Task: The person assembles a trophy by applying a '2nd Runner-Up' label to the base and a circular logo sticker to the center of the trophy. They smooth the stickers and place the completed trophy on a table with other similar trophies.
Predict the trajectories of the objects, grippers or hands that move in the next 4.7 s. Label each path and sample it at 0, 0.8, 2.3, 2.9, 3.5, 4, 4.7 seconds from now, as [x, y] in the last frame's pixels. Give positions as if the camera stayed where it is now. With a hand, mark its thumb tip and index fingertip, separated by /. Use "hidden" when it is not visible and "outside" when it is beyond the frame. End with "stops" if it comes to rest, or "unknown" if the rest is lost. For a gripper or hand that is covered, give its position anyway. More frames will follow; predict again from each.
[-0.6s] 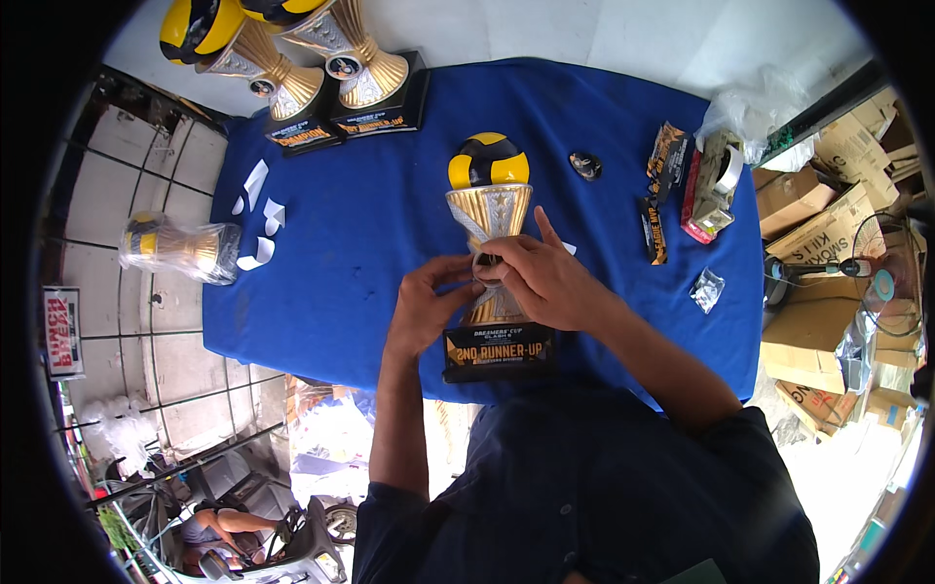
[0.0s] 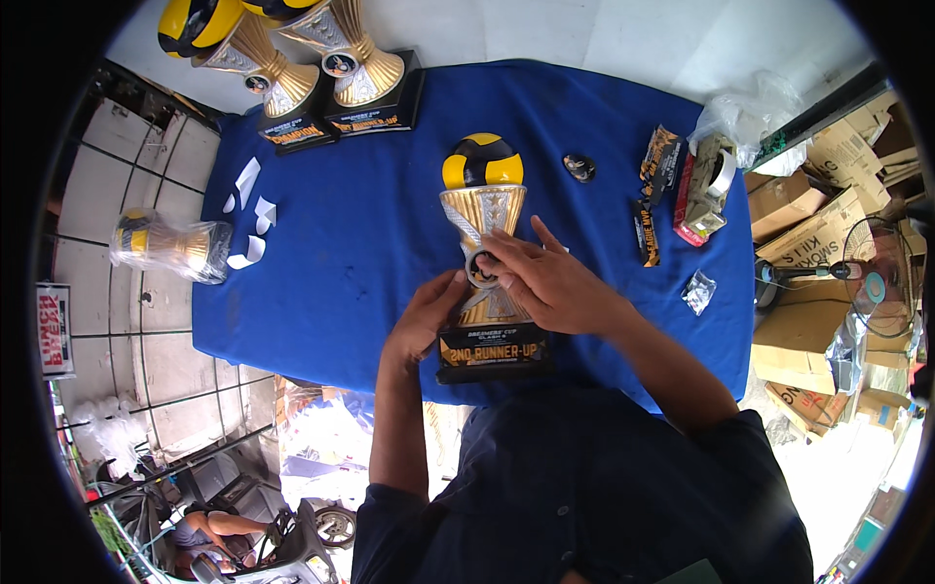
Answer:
gold trophy with yellow and black volleyball top: [486, 248] [471, 253] [455, 158] [449, 30] stops
black and orange label strip: [646, 234] [646, 234] [646, 234] [646, 234] [646, 234] [633, 231] [653, 193]
left hand: [461, 271]/[478, 274] [447, 264]/[485, 237] [481, 208]/[458, 131] [449, 45]/[448, 28] [429, 61]/[383, 55] [533, 254]/[529, 225] [572, 186]/[575, 172]
right hand: [506, 271]/[484, 238] [536, 351]/[510, 301] [618, 282]/[632, 246] [603, 302]/[607, 272] [605, 299]/[612, 271] [629, 257]/[642, 233] [651, 212]/[657, 200]

